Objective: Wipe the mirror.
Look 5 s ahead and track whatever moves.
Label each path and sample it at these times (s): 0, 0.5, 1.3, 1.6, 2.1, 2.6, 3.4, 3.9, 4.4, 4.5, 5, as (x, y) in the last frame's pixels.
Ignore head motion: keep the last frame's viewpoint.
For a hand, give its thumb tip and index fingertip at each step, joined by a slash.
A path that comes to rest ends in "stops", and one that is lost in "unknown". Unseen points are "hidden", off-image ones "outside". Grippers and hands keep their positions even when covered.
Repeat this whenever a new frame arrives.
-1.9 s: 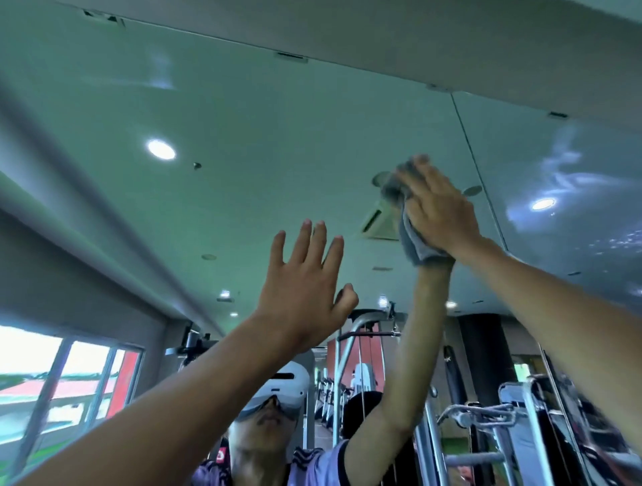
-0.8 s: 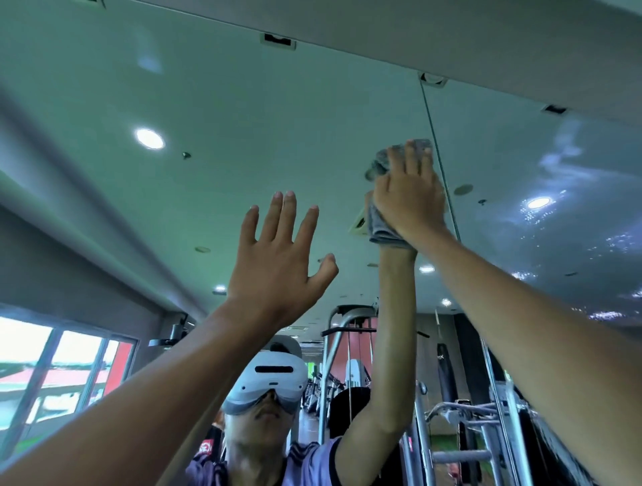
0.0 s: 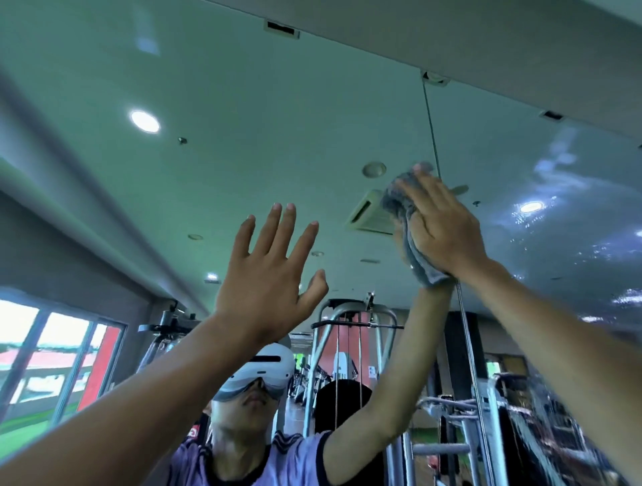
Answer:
gray cleaning cloth: (413, 224) (412, 236) (379, 233) (275, 264) (202, 240) (207, 227) (4, 202) outside outside outside outside
left hand: (317, 269)/(304, 223) (307, 282)/(299, 237) (190, 286)/(200, 236) (150, 281)/(162, 226) (44, 248)/(54, 191) (31, 256)/(40, 201) outside outside outside outside outside
right hand: (414, 210)/(403, 178) (403, 220)/(405, 189) (376, 212)/(381, 183) (278, 252)/(252, 216) (199, 237)/(174, 199) (194, 203)/(194, 167) outside outside outside outside outside

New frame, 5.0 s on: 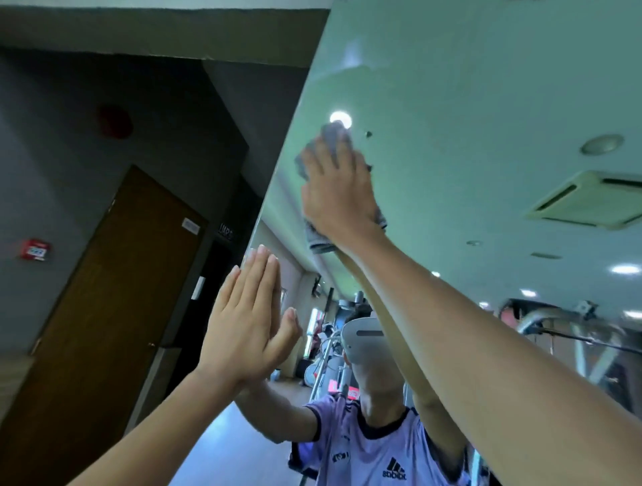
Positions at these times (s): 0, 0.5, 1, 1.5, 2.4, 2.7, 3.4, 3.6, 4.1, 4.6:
gray cleaning cloth: (335, 186) (298, 242) (343, 244) (378, 289) outside outside outside outside outside outside
left hand: (290, 303)/(267, 258) (258, 333)/(232, 290) (259, 352)/(238, 309) (302, 370)/(283, 319) (542, 398)/(523, 340) outside/(632, 353) outside outside outside outside
right hand: (298, 192)/(291, 162) (271, 247)/(259, 213) (315, 261)/(299, 227) (365, 304)/(342, 259) outside/(624, 284) outside outside outside outside outside

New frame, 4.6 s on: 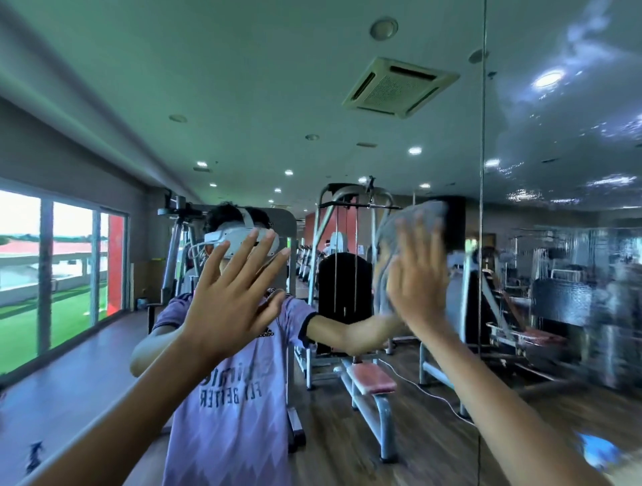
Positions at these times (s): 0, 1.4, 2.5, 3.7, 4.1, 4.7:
gray cleaning cloth: (407, 255) (96, 266) outside outside (236, 353) (439, 327)
left hand: (276, 287)/(275, 246) outside outside outside (127, 438)/(98, 388) (322, 391)/(321, 350)
right hand: (392, 267)/(388, 234) (68, 286)/(39, 242) outside outside (237, 358)/(217, 319) (436, 326)/(449, 293)

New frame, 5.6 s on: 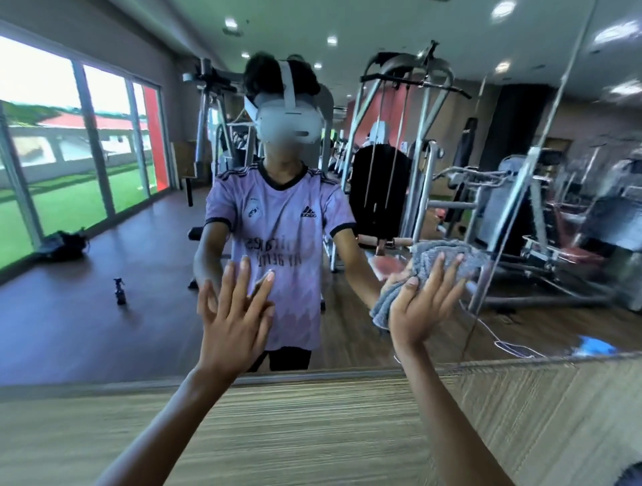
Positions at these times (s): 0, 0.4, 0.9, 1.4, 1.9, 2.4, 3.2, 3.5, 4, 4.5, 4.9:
gray cleaning cloth: (429, 279) (267, 276) outside outside outside outside (167, 346) (312, 329) (435, 343) (437, 347) (367, 349)
left hand: (264, 304)/(258, 269) (135, 308)/(119, 272) outside outside outside outside (85, 377)/(35, 354) (230, 367)/(222, 326) (337, 356)/(353, 326) (341, 360)/(360, 329) (294, 381)/(291, 344)
right hand: (413, 276)/(435, 254) (239, 282)/(241, 251) outside outside outside outside (168, 362)/(140, 351) (302, 339)/(302, 315) (452, 344)/(470, 337) (445, 346)/(471, 337) (371, 348)/(378, 319)

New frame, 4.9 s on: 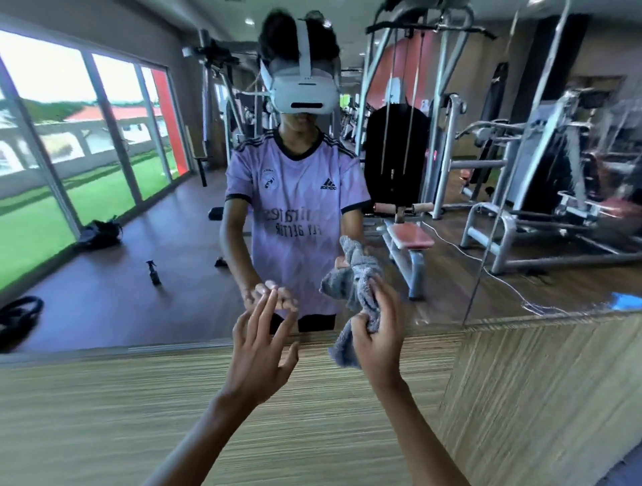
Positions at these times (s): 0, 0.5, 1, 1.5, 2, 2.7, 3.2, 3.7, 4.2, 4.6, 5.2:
gray cleaning cloth: (361, 309) (310, 394) outside outside outside outside outside outside outside outside outside
left hand: (295, 342)/(290, 308) (215, 419)/(214, 399) (327, 454)/(322, 430) outside outside outside outside outside outside outside outside
right hand: (365, 308)/(372, 279) (306, 385)/(299, 352) (422, 451)/(426, 411) outside outside outside outside outside outside outside outside

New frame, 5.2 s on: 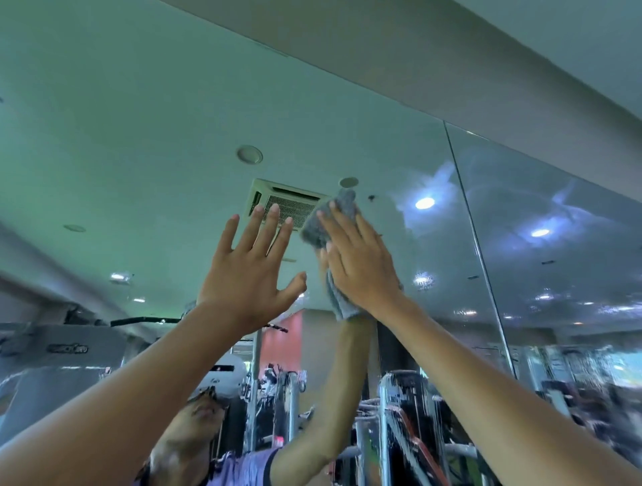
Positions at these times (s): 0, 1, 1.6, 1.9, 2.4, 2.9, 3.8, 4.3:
gray cleaning cloth: (341, 253) (356, 228) (339, 257) (366, 237) (373, 239) (394, 250) (392, 272) (380, 273)
left hand: (300, 270)/(281, 220) (296, 275)/(276, 229) (295, 277)/(275, 232) (297, 284)/(277, 232) (296, 284)/(274, 235) (296, 294)/(272, 244) stops
right hand: (331, 243)/(325, 213) (354, 210)/(364, 187) (329, 248)/(329, 214) (362, 222)/(366, 198) (368, 218)/(378, 198) (389, 239)/(393, 214) (388, 256)/(392, 228) (372, 249)/(371, 224)

